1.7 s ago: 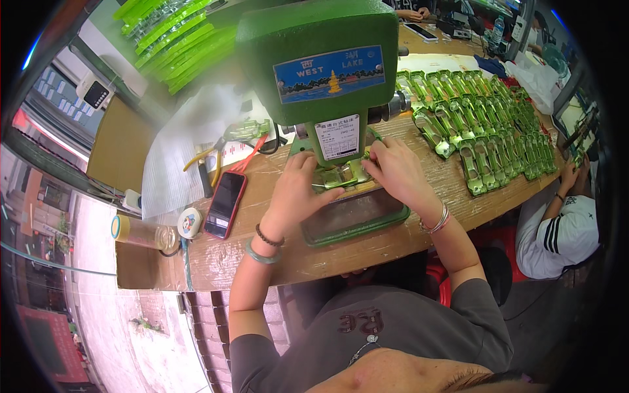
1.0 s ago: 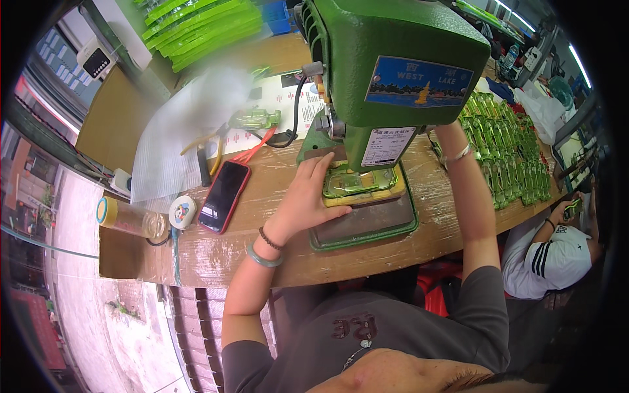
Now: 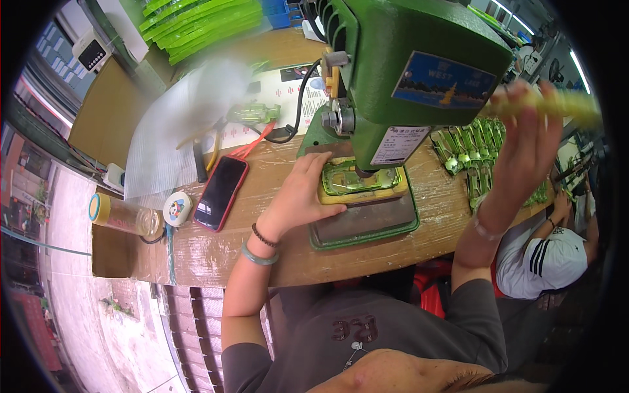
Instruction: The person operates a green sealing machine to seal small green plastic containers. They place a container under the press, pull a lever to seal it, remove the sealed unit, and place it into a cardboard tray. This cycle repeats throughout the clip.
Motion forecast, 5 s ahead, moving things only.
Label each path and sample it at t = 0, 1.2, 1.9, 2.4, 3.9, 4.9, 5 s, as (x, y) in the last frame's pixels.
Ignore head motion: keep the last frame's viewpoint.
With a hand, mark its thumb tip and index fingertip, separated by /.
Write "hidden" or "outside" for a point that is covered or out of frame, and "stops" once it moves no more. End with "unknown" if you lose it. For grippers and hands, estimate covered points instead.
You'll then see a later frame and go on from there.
green toy car shell: (360, 178) (370, 178) (367, 176) (448, 182) hidden (467, 192) (467, 192)
green toy car shell: hidden hidden hidden hidden (225, 342) (307, 185) (311, 182)
yellow-wrapped press lever: (548, 105) (526, 188) hidden hidden hidden hidden hidden
yellow mold block: (366, 193) (373, 191) (370, 192) (369, 179) stops
left hand: (341, 207)/(330, 152) (351, 207)/(339, 154) (347, 205)/(335, 155) (342, 205)/(331, 158) (215, 342)/(220, 339) (298, 214)/(280, 174) (304, 208)/(287, 168)
right hand: (533, 104)/(538, 78) (513, 183)/(540, 167) (402, 158)/(407, 160) (471, 192)/(471, 181) (444, 207)/(448, 199) (414, 192)/(408, 186) (415, 185)/(410, 180)

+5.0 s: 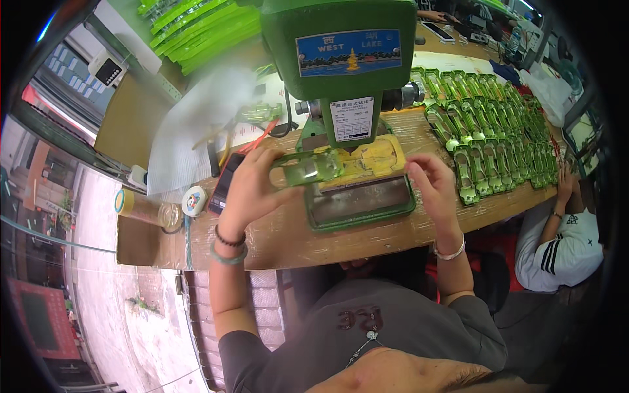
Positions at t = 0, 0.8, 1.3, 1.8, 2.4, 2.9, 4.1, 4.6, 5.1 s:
green toy car shell: (307, 168) (362, 160) (360, 161) (361, 161) (353, 163) (351, 163) (370, 156) (445, 186) (456, 172)
yellow-wrapped press lever: hidden hidden outside (514, 138) (503, 37) (511, 102) hidden hidden hidden
yellow mold block: (364, 162) (369, 175) (367, 175) (368, 174) (359, 177) (357, 177) (355, 170) (350, 165) (351, 164)
left hand: (301, 191)/(284, 156) (348, 192)/(332, 138) (349, 191)/(331, 139) (350, 190)/(334, 140) (336, 191)/(327, 147) (336, 192)/(326, 148) (330, 192)/(321, 148) (322, 190)/(316, 148) (324, 189)/(318, 147)
right hand: (409, 167)/(404, 162) (410, 115)/(412, 118) (450, 3)/outside (507, 130)/(514, 101) (478, 50)/(480, 20) (490, 107)/(506, 79) (406, 150)/(409, 134) (464, 197)/(472, 189) (443, 187)/(456, 169)

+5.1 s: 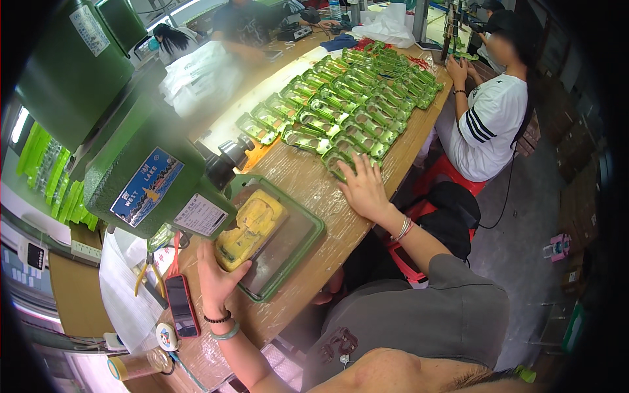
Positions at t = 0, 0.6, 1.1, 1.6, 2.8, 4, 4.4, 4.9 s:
green toy car shell: hidden hidden outside (250, 370) (245, 232) (254, 228) (253, 229) (257, 222)
yellow-wrapped press lever: hidden hidden hidden hidden hidden (274, 46) (334, 137) (249, 22)
yellow mold block: (250, 231) (246, 240) (246, 240) (246, 240) (246, 240) (262, 236) (262, 237) (268, 230)
left hand: (246, 264)/(217, 235) (254, 322)/(228, 323) outside (246, 377)/(247, 374) (250, 248)/(223, 229) (260, 257)/(223, 229) (259, 258)/(223, 229) (263, 252)/(226, 225)
right hand: (342, 183)/(341, 160) (365, 129)/(367, 112) (307, 182)/(299, 168) (299, 321)/(276, 318) (262, 203)/(265, 193) (258, 62)/(249, 37) (320, 142)/(321, 102) (238, 64)/(232, 35)

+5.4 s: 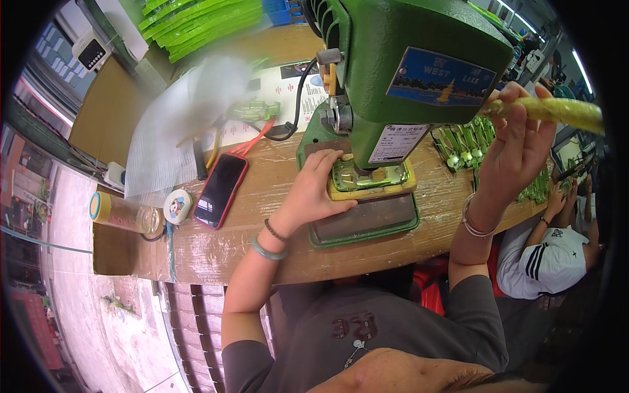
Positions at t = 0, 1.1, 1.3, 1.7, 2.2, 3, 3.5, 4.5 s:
green toy car shell: (370, 175) (367, 174) (419, 159) (459, 194) hidden hidden hidden (481, 198)
green toy car shell: outside outside outside outside outside outside (239, 310) (342, 180)
yellow mold block: (374, 190) (371, 188) (363, 181) (363, 174) stops
left hand: (350, 204)/(341, 152) (348, 202)/(338, 151) (341, 202)/(332, 153) (339, 199)/(328, 154) (240, 285)/(220, 280) outside (232, 302)/(234, 295) (313, 190)/(300, 154)
right hand: (522, 111)/(533, 87) (403, 157)/(408, 153) (448, 147)/(447, 137) (474, 210)/(477, 205) (466, 185)/(475, 171) (476, 180)/(485, 166) (319, 300)/(302, 291) (418, 165)/(417, 160)

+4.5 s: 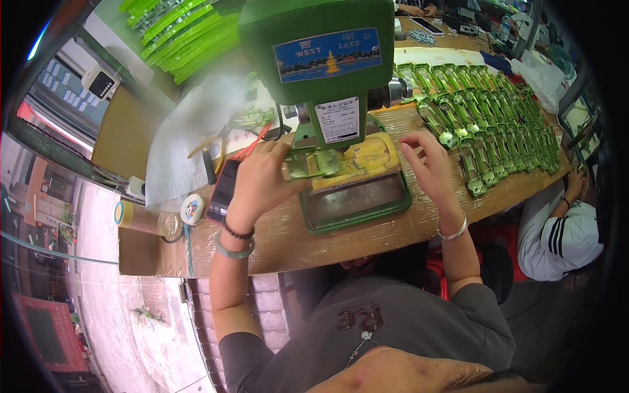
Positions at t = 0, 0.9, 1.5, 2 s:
green toy car shell: (313, 164) (345, 158) stops
yellow-wrapped press lever: hidden hidden (486, 35) (490, 146)
yellow mold block: (358, 162) (363, 174) stops
left hand: (303, 181)/(287, 150) (346, 190)/(325, 141) unknown
right hand: (402, 145)/(401, 141) (392, 96)/(388, 100) (475, 27)/(472, 5) (489, 142)/(507, 116)

